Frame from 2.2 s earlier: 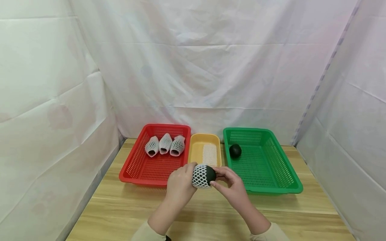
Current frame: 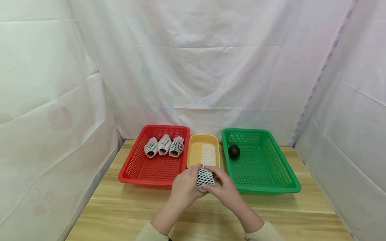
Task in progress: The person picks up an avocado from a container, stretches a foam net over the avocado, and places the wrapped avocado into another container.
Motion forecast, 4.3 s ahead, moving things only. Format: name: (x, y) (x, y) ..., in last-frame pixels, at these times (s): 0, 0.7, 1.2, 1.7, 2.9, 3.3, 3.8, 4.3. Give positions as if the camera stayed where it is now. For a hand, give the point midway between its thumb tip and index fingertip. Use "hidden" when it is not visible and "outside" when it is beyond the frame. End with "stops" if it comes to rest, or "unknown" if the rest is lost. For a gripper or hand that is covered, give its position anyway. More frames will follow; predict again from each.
dark green avocado: (204, 179) (211, 170) (208, 171) (209, 171) (209, 170) (202, 166) (191, 167) (167, 159)
white foam net: (204, 179) (205, 169) (208, 167) (209, 169) (208, 171) (201, 166) (191, 166) (167, 158)
left hand: (205, 180) (194, 168) (200, 167) (199, 170) (197, 170) (195, 170) (184, 166) (158, 156)
right hand: (203, 177) (215, 169) (210, 172) (209, 172) (208, 173) (211, 169) (201, 174) (188, 181)

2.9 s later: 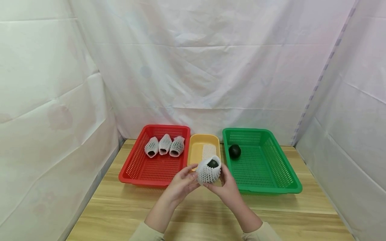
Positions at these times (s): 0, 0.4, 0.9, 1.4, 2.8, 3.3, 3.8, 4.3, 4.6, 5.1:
dark green avocado: (210, 170) (202, 167) (192, 167) (167, 159) (159, 150) (162, 147) (168, 151) (167, 157) stops
white foam net: (209, 171) (202, 166) (192, 166) (167, 158) (159, 150) (162, 147) (168, 151) (168, 158) stops
left hand: (198, 170) (195, 170) (184, 166) (159, 156) (155, 151) (159, 140) (169, 151) (170, 156) stops
right hand: (209, 173) (211, 170) (202, 175) (189, 182) (173, 186) stops

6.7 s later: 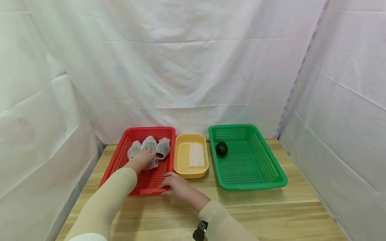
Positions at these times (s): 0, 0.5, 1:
right hand: (159, 194) (163, 183) (182, 164)

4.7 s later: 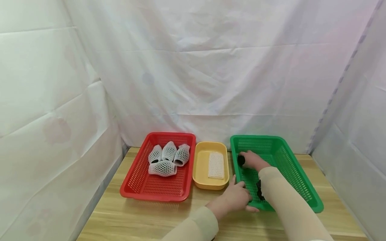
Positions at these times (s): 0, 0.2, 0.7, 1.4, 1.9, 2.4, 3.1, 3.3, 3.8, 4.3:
dark green avocado: (241, 160) (242, 160) (244, 165) (243, 167) (244, 167) (248, 163) (239, 167) (233, 172) (223, 184) (215, 195)
left hand: (255, 210) (254, 210) (255, 210) (254, 210) (255, 209) (258, 203) (226, 171) (221, 172) (213, 180) (209, 188)
right hand: (241, 161) (242, 161) (245, 168) (242, 169) (242, 169) (243, 162) (237, 167) (232, 172) (224, 185) (216, 197)

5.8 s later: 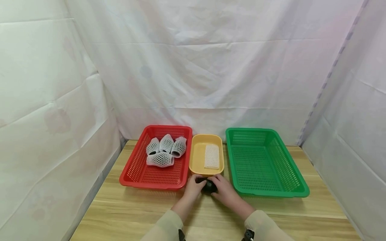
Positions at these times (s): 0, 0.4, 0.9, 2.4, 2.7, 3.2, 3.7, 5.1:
white foam net: (212, 156) (212, 156) (212, 156) (212, 156) (212, 156) (211, 153) (208, 161) (207, 173)
left hand: (204, 180) (204, 182) (209, 188) (200, 180) (200, 180) (200, 181) (202, 177) (202, 173)
right hand: (210, 188) (210, 187) (209, 187) (207, 173) (207, 171) (209, 167) (211, 162) (213, 175)

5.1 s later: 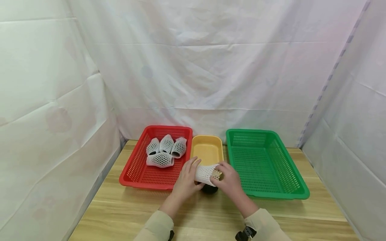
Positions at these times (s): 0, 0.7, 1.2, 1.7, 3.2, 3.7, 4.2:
dark green avocado: (209, 187) (209, 187) (209, 187) (208, 186) (217, 181) (230, 171) (229, 169)
right hand: (213, 176) (216, 172) (218, 175) (209, 180) (215, 180) (231, 170) (233, 169)

